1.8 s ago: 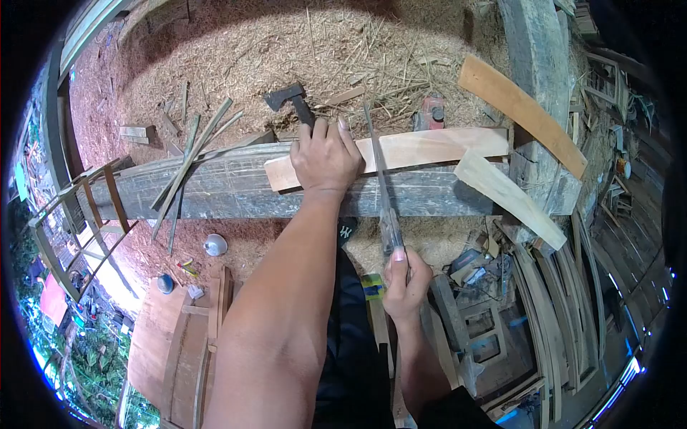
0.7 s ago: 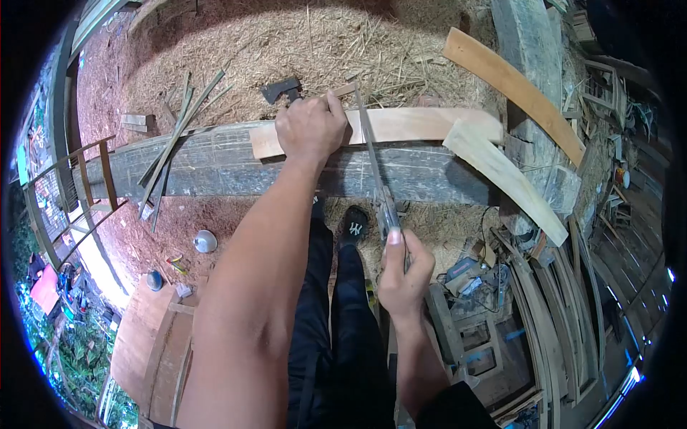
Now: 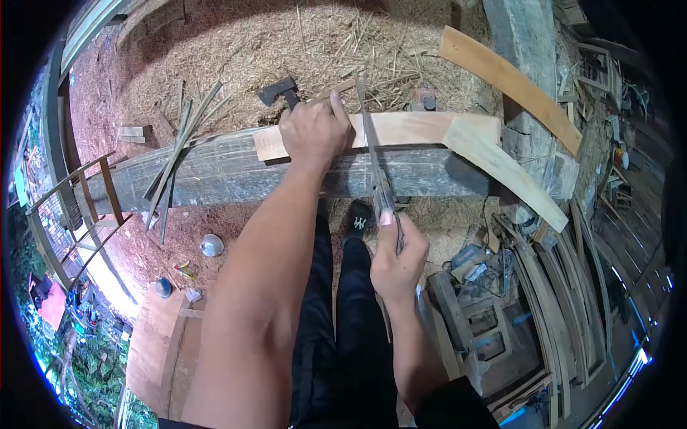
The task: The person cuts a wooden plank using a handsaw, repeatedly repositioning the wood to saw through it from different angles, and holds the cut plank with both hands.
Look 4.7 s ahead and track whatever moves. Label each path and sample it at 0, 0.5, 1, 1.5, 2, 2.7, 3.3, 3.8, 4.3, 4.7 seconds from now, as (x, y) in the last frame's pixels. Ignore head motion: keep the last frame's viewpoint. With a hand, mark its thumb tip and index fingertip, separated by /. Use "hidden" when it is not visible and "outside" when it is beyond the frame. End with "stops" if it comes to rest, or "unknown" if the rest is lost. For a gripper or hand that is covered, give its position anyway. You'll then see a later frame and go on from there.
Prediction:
long pale wooden plank: (378, 129) (379, 128) (379, 128) (376, 127) (379, 122) (374, 125) (378, 126) (371, 115) (378, 119) (379, 122)
handsaw: (378, 177) (384, 148) (386, 185) (373, 194) (375, 189) (371, 186) (376, 178) (377, 192) (378, 166) (377, 165)
left hand: (338, 97)/(329, 115) (337, 97)/(329, 113) (336, 98)/(326, 113) (335, 97)/(324, 116) (341, 94)/(324, 106) (347, 138)/(341, 109) (350, 139)/(342, 106) (354, 130)/(339, 104) (356, 136)/(344, 107) (356, 135)/(343, 105)
right hand: (384, 214)/(384, 233) (409, 170)/(409, 208) (391, 242)/(384, 253) (380, 244)/(375, 256) (387, 240)/(377, 258) (378, 238)/(386, 214) (387, 227)/(392, 200) (388, 242)/(395, 214) (387, 199)/(394, 173) (392, 201)/(399, 175)

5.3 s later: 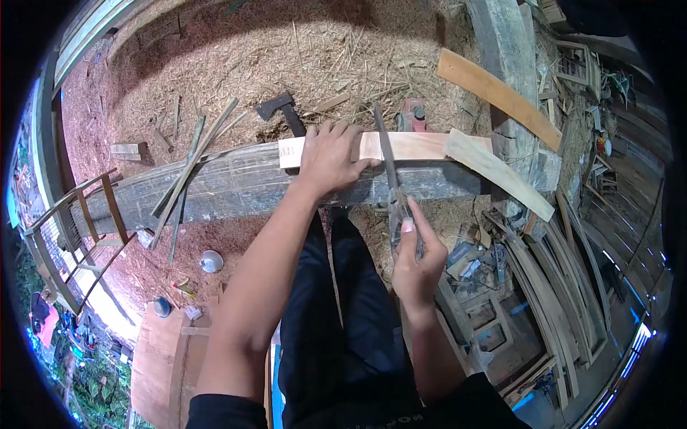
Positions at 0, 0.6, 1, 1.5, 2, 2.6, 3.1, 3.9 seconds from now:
handsaw: (393, 184) (392, 202) (388, 178) (383, 182) (383, 181) (387, 203) (385, 175) (412, 157)
left hand: (369, 158)/(360, 130) (345, 116)/(337, 131) (345, 113)/(339, 128) (343, 109)/(335, 129) (342, 109)/(337, 129) (343, 110)/(338, 129) (342, 108)/(338, 128) (352, 101)/(344, 115)
right hand: (403, 226)/(406, 204) (406, 245)/(407, 219) (400, 216)/(403, 190) (388, 223)/(380, 243) (394, 221)/(388, 243) (400, 245)/(396, 265) (393, 214)/(394, 237) (430, 190)/(417, 205)

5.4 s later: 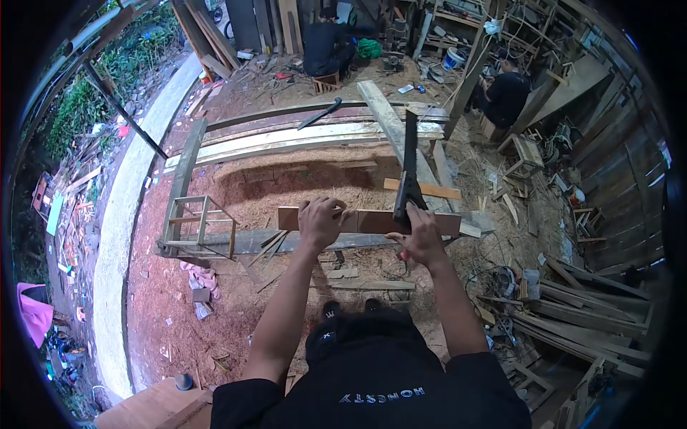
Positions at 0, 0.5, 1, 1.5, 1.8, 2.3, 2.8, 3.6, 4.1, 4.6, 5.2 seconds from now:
long pale wooden plank: (369, 221) (406, 200) (411, 200) (406, 207) (399, 203) (396, 201) (401, 202) (395, 205) (381, 213) (361, 223) (361, 232)
handsaw: (409, 174) (422, 153) (425, 162) (420, 174) (413, 177) (407, 162) (407, 165) (403, 174) (390, 190) (381, 213) (364, 251)
left hand: (349, 212)/(342, 209) (385, 211)/(376, 186) (381, 213)/(378, 185) (376, 217)/(368, 198) (368, 207)/(368, 187) (365, 200)/(350, 193) (365, 206)/(351, 200) (364, 207)/(354, 201) (351, 219)/(335, 212) (331, 233)/(327, 210) (345, 242)/(338, 229)
right hand: (391, 235)/(410, 204) (434, 214)/(436, 187) (435, 217)/(440, 193) (429, 224)/(436, 201) (427, 218)/(432, 200) (433, 204)/(427, 190) (435, 207)/(430, 191) (426, 215)/(424, 200) (411, 226)/(411, 214) (388, 235)/(399, 239) (373, 272)/(370, 280)

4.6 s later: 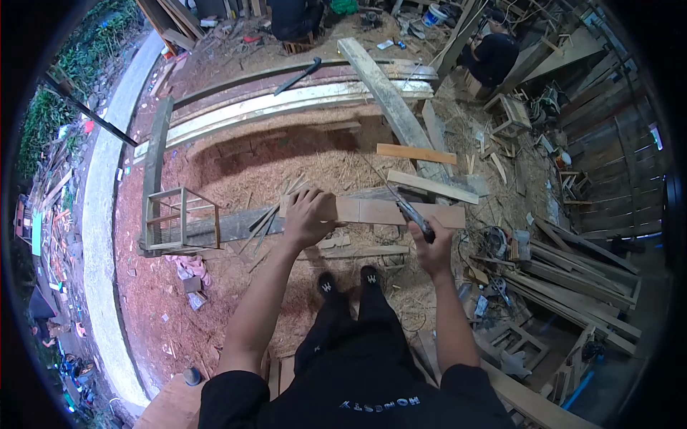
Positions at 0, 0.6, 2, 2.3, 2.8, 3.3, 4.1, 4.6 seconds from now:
long pale wooden plank: (374, 211) (357, 205) (355, 202) stops
handsaw: (397, 199) (363, 227) (357, 233) (357, 227) (357, 225) (357, 217) stops
left hand: (338, 224)/(331, 197) (341, 217)/(332, 204) (336, 194)/(334, 196) (335, 195)/(333, 198) (343, 200)/(339, 197) (345, 210)/(342, 196) stops
right hand: (408, 227)/(418, 228) (376, 250)/(373, 258) (364, 246)/(361, 257) (365, 239)/(362, 251) (366, 238)/(362, 251) (364, 232)/(365, 240) (360, 227)/(364, 236) (364, 233)/(364, 244)

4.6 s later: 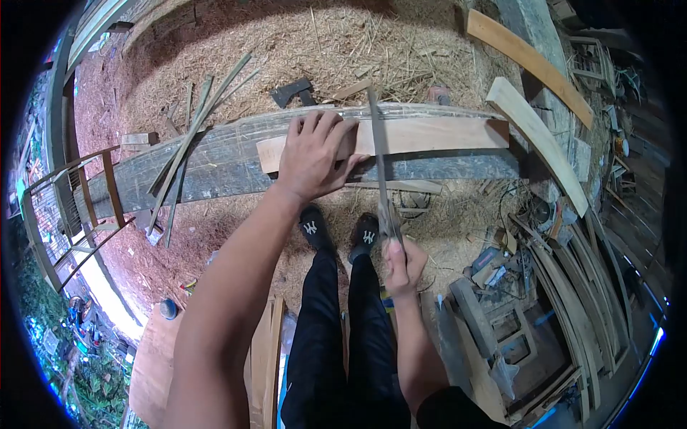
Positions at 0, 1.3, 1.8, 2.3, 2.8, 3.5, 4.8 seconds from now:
long pale wooden plank: (384, 136) (389, 131) (389, 132) (389, 134) (388, 135) (325, 119) outside
handsaw: (383, 188) (382, 183) (393, 184) (437, 201) (426, 141) (460, 154) (439, 134)
left hand: (357, 157)/(353, 123) (357, 152)/(356, 116) (356, 153)/(355, 115) (346, 157)/(333, 121) (293, 171)/(282, 132) (248, 186)/(254, 182) outside
right hand: (394, 241)/(389, 260) (400, 239)/(390, 257) (421, 246)/(404, 258) (459, 276)/(437, 288) (453, 217)/(459, 207) (466, 229)/(473, 219) unknown

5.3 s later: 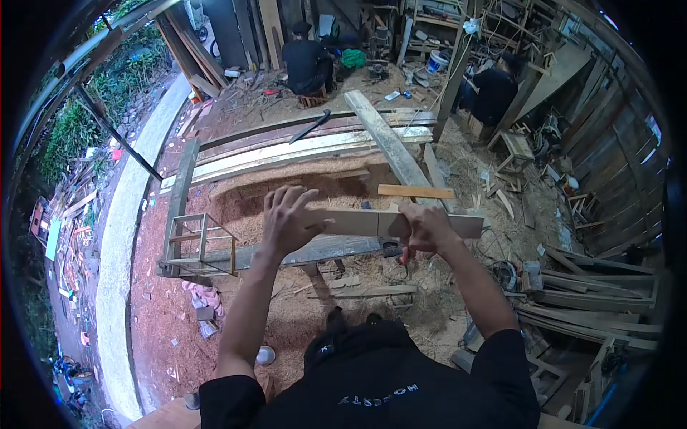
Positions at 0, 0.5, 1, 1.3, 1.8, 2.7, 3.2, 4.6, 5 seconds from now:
long pale wooden plank: (378, 223) (387, 217) (365, 220) (377, 218) (383, 217) (382, 225) (380, 230) (368, 265) (351, 265)
left hand: (332, 226)/(318, 194) (338, 224)/(330, 204) (331, 218)/(327, 203) (338, 226)/(329, 202) (344, 233)/(331, 208) (350, 240)/(330, 213) (354, 232)/(329, 223) (333, 255)/(317, 266) (327, 278)/(323, 260)
right hand: (404, 241)/(405, 213) (402, 233)/(407, 208) (396, 236)/(397, 208) (408, 232)/(389, 212) (418, 218)/(412, 205) (391, 227)/(417, 219) (385, 224)/(411, 222) (381, 248)/(398, 257) (359, 258)/(371, 253)

